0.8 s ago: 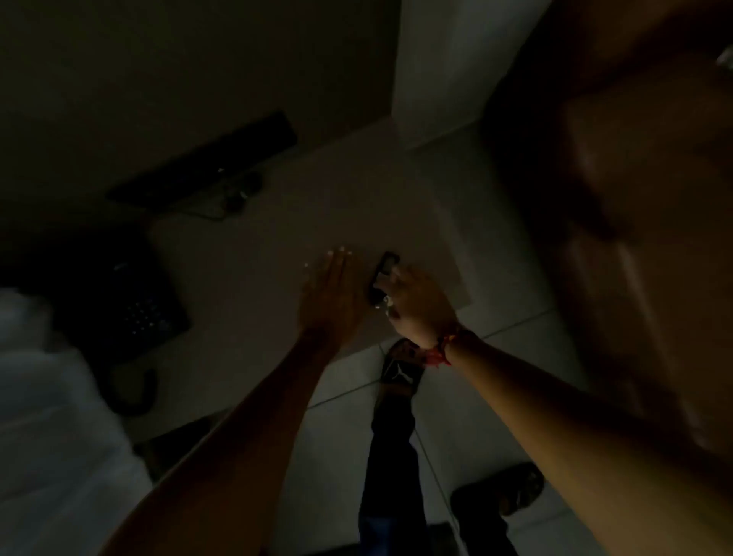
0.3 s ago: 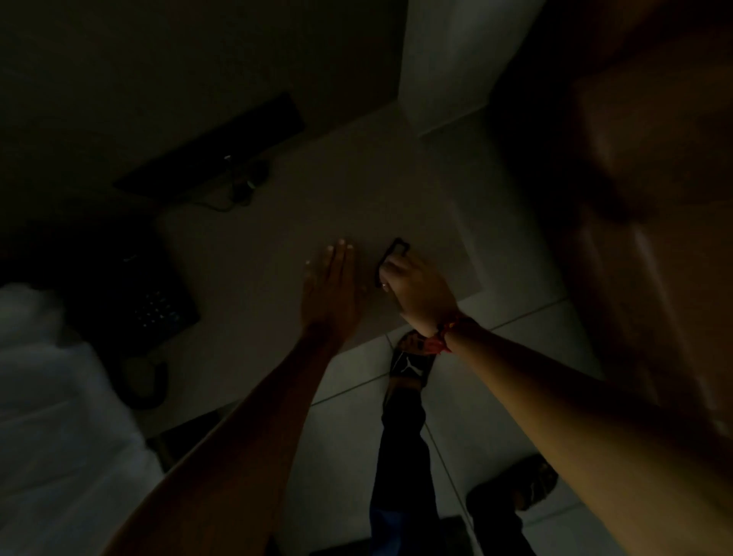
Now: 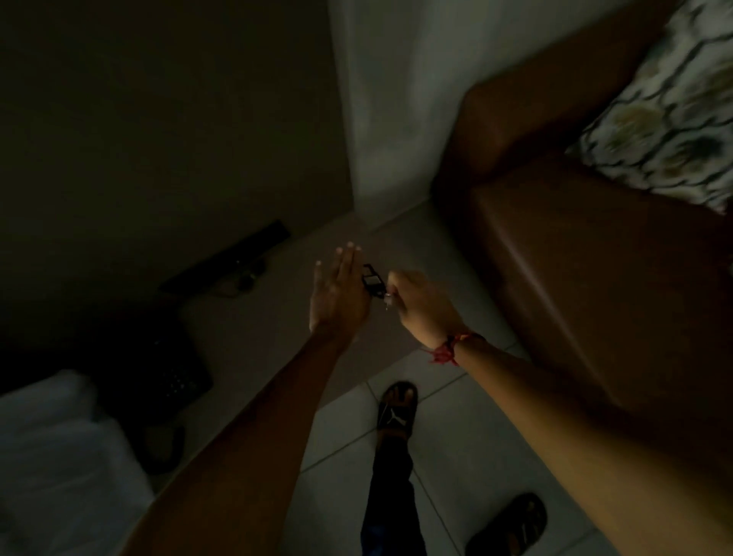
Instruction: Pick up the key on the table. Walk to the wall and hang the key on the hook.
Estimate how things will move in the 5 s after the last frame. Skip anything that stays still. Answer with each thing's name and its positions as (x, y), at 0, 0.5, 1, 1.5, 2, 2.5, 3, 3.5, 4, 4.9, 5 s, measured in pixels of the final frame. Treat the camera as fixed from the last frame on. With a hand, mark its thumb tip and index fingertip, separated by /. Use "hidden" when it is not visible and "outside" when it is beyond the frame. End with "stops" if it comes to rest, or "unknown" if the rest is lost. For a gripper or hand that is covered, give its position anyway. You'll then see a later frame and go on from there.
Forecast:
key with black keychain: (376, 284) outside hidden hidden hidden hidden hidden hidden hidden hidden hidden
left hand: (361, 288)/(352, 248) outside unknown
right hand: (393, 294)/(395, 295) outside unknown

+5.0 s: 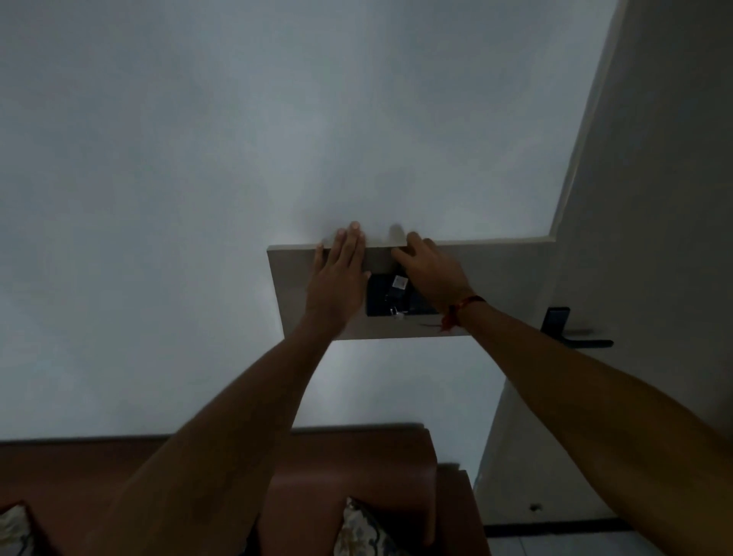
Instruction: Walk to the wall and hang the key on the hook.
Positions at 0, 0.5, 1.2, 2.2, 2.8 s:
key with black keychain: (399, 287) (402, 253) (423, 262) (417, 277) (414, 276)
left hand: (366, 271)/(357, 230) (377, 263)/(371, 240) (417, 264)/(407, 276) (406, 270)/(392, 256) (379, 277)/(350, 236)
right hand: (409, 268)/(404, 255) (431, 255)/(432, 256) (430, 285)/(437, 288) (432, 271)/(431, 250) (435, 271)/(422, 262)

